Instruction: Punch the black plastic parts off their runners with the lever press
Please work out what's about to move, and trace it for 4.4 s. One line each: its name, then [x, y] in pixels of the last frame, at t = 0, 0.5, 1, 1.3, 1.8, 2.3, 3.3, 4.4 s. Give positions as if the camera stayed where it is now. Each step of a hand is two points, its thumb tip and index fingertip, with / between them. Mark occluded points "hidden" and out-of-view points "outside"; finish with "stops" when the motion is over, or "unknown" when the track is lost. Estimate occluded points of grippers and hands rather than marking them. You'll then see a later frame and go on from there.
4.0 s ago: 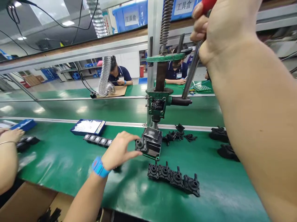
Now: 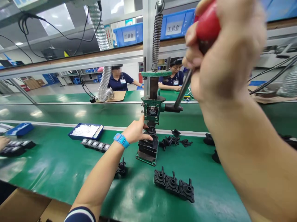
press lever with red knob: [191, 73] [186, 63] [184, 67] [184, 67] [185, 66] [192, 75] [185, 67] hidden
black plastic pump assembly: [149, 131] [142, 141] [134, 158] [129, 169] stops
black plastic pump assembly: [161, 178] [161, 178] [161, 178] [156, 172] [149, 133] [149, 133] [138, 167] [138, 167]
black plastic pump assembly: [172, 184] [172, 184] [172, 184] [172, 184] [172, 184] [172, 184] [172, 184] [149, 133]
left hand: [152, 140]/[147, 121] [142, 148]/[143, 127] [142, 181]/[146, 155] [154, 178]/[155, 155] [150, 138]/[146, 119] [149, 138]/[147, 117] [172, 198]/[176, 165] [151, 138]/[147, 116]
right hand: outside/[198, 25] outside/[188, 19] [202, 9]/[187, 17] [202, 1]/[187, 22] outside/[191, 16] outside/[196, 30] [200, 2]/[189, 22] unknown

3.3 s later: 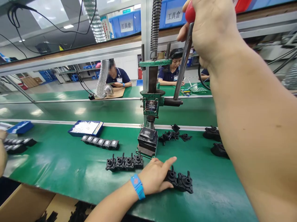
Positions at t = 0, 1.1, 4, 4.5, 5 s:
press lever with red knob: [185, 57] hidden [192, 63] [188, 87] [184, 60]
black plastic pump assembly: [172, 177] [148, 128] [156, 173] [156, 173] [152, 168]
black plastic pump assembly: [185, 183] [185, 183] [151, 129] [149, 129] [173, 169]
left hand: [172, 189]/[175, 158] [150, 133]/[147, 111] [151, 131]/[146, 113] [151, 131]/[147, 113] [170, 174]/[174, 146]

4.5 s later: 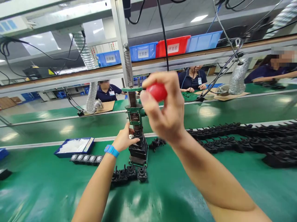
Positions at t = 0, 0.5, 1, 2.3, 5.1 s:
black plastic pump assembly: [136, 137] [159, 169] [153, 170] [147, 167] hidden
left hand: [139, 139]/[134, 123] [159, 176]/[158, 149] [140, 184]/[138, 163] [112, 182]/[114, 168] [73, 156]/[73, 151]
right hand: [143, 86]/[143, 81] [171, 122]/[171, 113] [153, 175]/[149, 165] [144, 173]/[141, 163] [122, 182]/[120, 168]

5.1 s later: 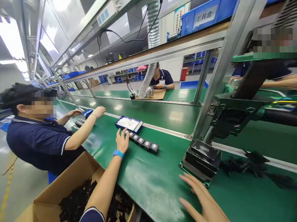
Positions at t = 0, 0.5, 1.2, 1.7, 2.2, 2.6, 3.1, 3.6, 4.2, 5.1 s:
row of black housings with white impellers: [141, 141] [143, 148] [210, 210] [211, 209] [211, 209] [210, 210] [207, 210] [204, 209] [203, 208] [206, 209]
black plastic cover with nozzle: hidden hidden hidden [257, 167] [293, 218] outside outside outside outside outside
left hand: [129, 133]/[128, 129] [136, 141]/[136, 140] [183, 212]/[169, 180] [179, 213]/[167, 189] outside/[196, 214] outside outside/[288, 216] outside outside outside/[246, 215]
right hand: [173, 186]/[171, 168] [150, 155]/[150, 148] [282, 216]/[262, 188] [256, 154]/[246, 154] [296, 213]/[284, 206] outside outside outside outside [259, 188]/[264, 191]

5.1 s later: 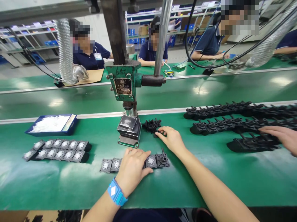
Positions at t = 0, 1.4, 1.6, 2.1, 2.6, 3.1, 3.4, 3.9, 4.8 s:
black plastic cover with nozzle: [161, 132] [148, 160] [148, 161] [152, 160] stops
black plastic cover with nozzle: hidden hidden hidden [159, 121] [177, 140] [136, 161] [136, 162] [140, 161] [140, 161]
black plastic cover with nozzle: hidden hidden hidden hidden hidden hidden hidden [149, 126] [125, 160]
left hand: [151, 169]/[151, 153] [147, 167]/[148, 148] [149, 168]/[150, 155] [151, 170]/[150, 154] [135, 168]/[139, 146] [133, 166]/[134, 139] [135, 168]/[138, 148] [138, 169]/[138, 157] [126, 164]/[125, 138]
right hand: [157, 131]/[159, 131] [153, 157]/[148, 157] [154, 158]/[147, 158] [162, 121]/[159, 117] [180, 142]/[179, 138] [140, 158]/[136, 157] [138, 158]/[135, 159] [147, 128]/[148, 125] [124, 158]/[122, 157]

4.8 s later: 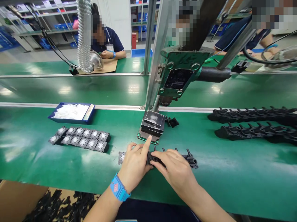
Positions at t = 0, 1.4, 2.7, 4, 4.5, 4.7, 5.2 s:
black plastic cover with nozzle: hidden [184, 128] [140, 158] [142, 158] [142, 158] [142, 158] hidden
black plastic cover with nozzle: hidden [167, 123] [167, 123] [181, 124] [189, 134] [195, 139] [125, 159]
left hand: [149, 161]/[152, 136] [129, 168]/[130, 144] [136, 165]/[137, 139] [130, 165]/[132, 147] [131, 166]/[132, 144] [130, 165]/[130, 142] [129, 165]/[127, 139]
right hand: [154, 156]/[152, 155] [187, 131]/[187, 128] [141, 156]/[137, 158] [178, 122]/[175, 118] [194, 133]/[190, 131] [199, 142]/[201, 135] [125, 157]/[127, 159]

